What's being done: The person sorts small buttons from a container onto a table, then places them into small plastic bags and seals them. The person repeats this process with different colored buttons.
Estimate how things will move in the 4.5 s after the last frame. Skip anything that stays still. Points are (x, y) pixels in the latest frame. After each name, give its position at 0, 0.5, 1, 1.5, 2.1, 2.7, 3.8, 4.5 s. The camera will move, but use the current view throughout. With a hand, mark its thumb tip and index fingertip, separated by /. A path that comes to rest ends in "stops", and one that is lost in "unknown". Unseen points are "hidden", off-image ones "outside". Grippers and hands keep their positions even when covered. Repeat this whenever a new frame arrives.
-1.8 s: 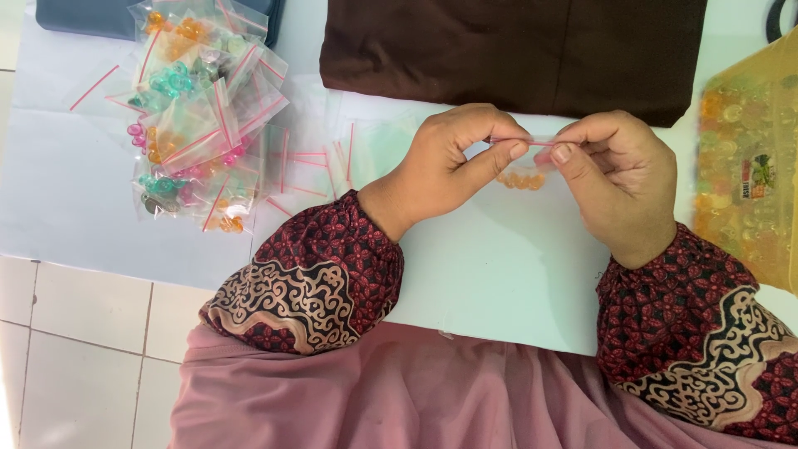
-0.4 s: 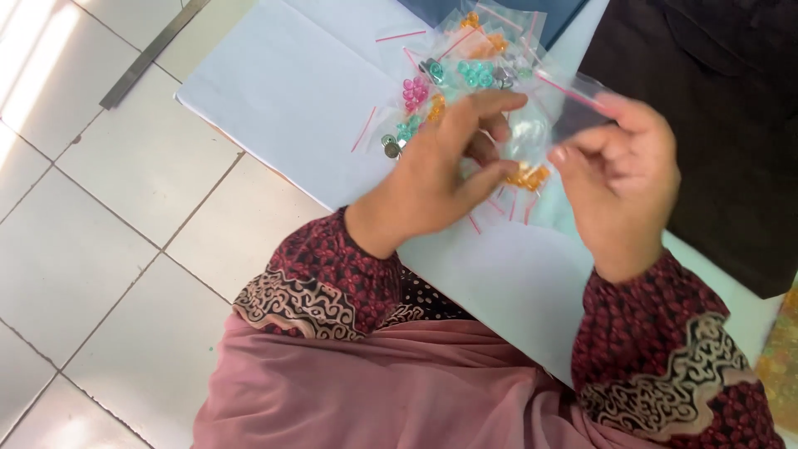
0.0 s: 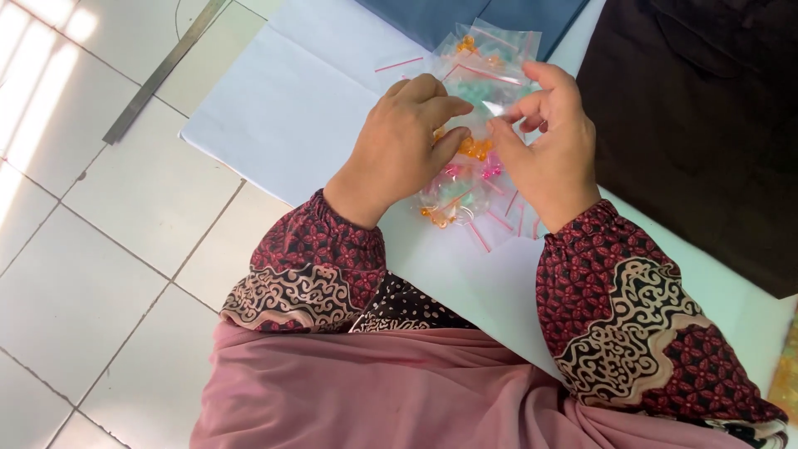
left hand: (463, 131)/(467, 108) (494, 184)/(501, 152) (672, 397)/(680, 381) outside outside outside outside (783, 369)/(790, 379)
right hand: (497, 124)/(525, 71) (581, 167)/(598, 146) (646, 356)/(655, 349) outside outside outside outside (786, 406)/(771, 406)

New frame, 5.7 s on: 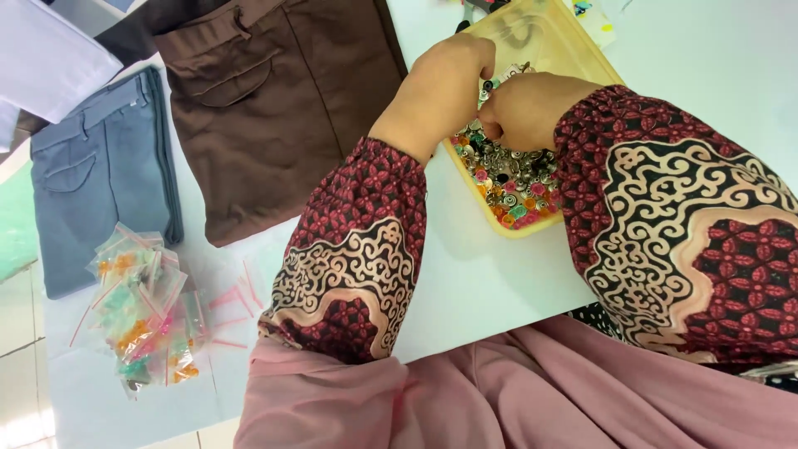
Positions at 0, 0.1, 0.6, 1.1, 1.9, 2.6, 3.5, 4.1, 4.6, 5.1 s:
left hand: (458, 94)/(483, 73) (453, 91)/(480, 79) (461, 88)/(483, 77) (465, 79)/(480, 67) (464, 80)/(480, 76) (465, 79)/(480, 76) (401, 162)/(405, 161) (355, 249)/(356, 245) (332, 243)/(340, 234) (450, 146)/(447, 149)
right hand: (511, 133)/(501, 142) (505, 141)/(500, 141) (508, 102)/(523, 116) (510, 92)/(505, 109) (499, 127)/(517, 128) (515, 141)/(543, 132) (472, 132)/(490, 140) (367, 237)/(378, 240) (374, 235)/(359, 238) (517, 95)/(522, 106)

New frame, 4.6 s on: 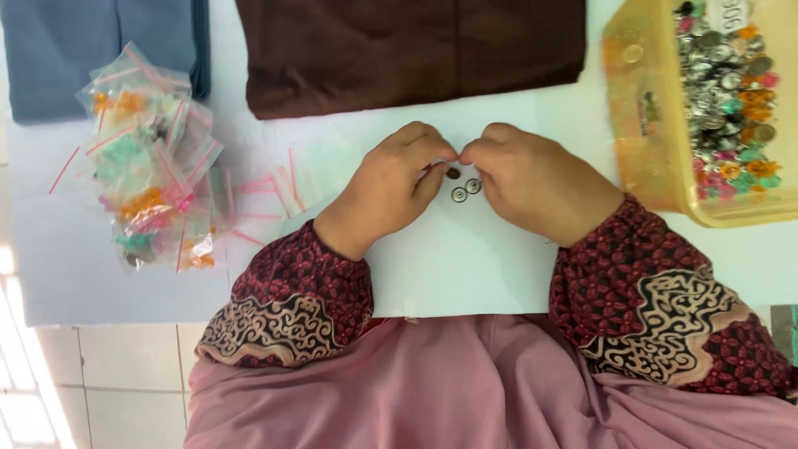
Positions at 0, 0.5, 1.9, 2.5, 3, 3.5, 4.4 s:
round metal button: hidden hidden hidden hidden hidden (643, 156) (478, 170)
left hand: (438, 166)/(455, 158) (721, 84)/(717, 88) (734, 51)/(780, 42) (739, 52)/(759, 44) (746, 40)/(771, 34) (544, 187)/(557, 193) (423, 191)/(451, 175)
right hand: (493, 172)/(468, 169) (791, 37)/(779, 55) (735, 57)/(711, 21) (726, 66)/(730, 68) outside (677, 151)/(668, 141) (492, 178)/(475, 155)

